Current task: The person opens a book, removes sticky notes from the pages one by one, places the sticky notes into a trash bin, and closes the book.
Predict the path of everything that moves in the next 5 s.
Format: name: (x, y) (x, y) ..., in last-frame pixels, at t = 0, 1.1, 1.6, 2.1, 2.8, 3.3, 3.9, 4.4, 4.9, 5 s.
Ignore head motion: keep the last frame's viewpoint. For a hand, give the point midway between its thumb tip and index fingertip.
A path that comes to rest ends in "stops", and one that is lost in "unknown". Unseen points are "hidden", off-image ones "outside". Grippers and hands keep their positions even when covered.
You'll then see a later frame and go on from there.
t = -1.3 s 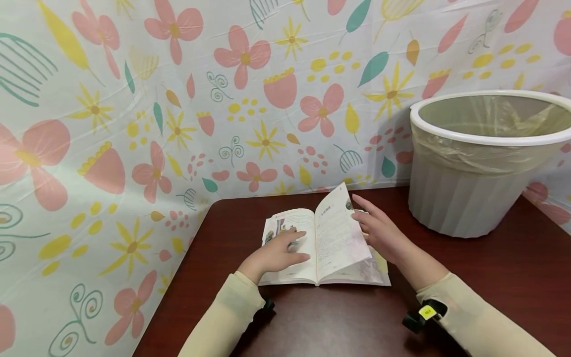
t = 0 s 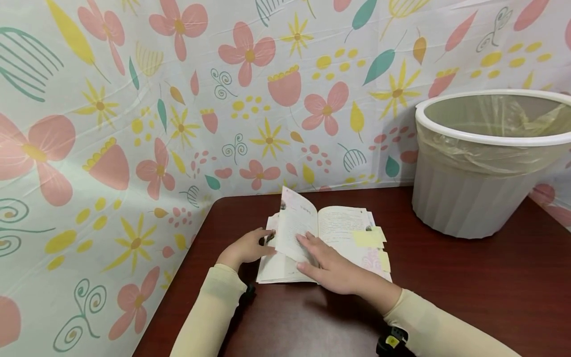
left hand: (284, 239) (279, 231) (298, 230) (330, 235) (361, 234) (369, 243) (370, 244) unknown
right hand: (307, 249) (315, 260) (341, 242) (361, 229) (377, 233) (384, 240) (377, 238) (378, 244) stops

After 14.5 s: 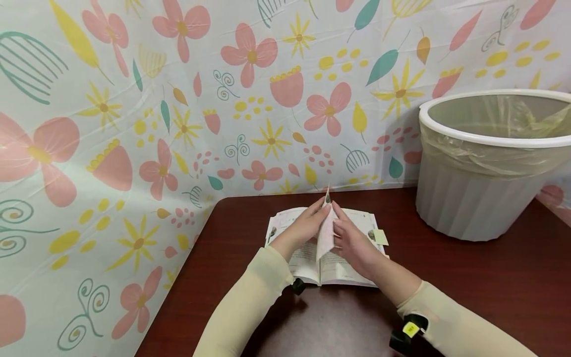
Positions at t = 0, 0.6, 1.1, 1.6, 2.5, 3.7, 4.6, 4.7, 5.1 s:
left hand: (339, 199) (307, 202) (287, 208) (290, 221) (301, 227) (367, 245) (369, 249) stops
right hand: (343, 211) (309, 252) (308, 275) (310, 280) (322, 268) (380, 255) (392, 260) stops

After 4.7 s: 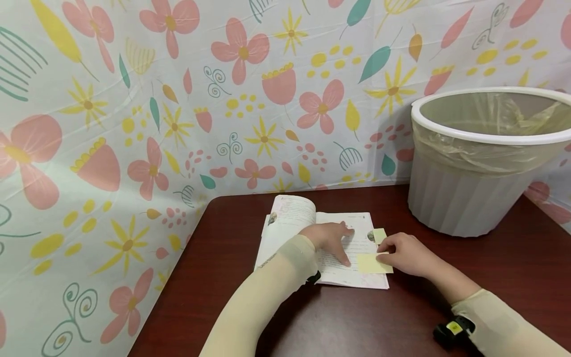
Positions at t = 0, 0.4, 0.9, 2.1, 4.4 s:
left hand: (363, 247) (363, 247) (363, 246) (363, 248) (346, 260)

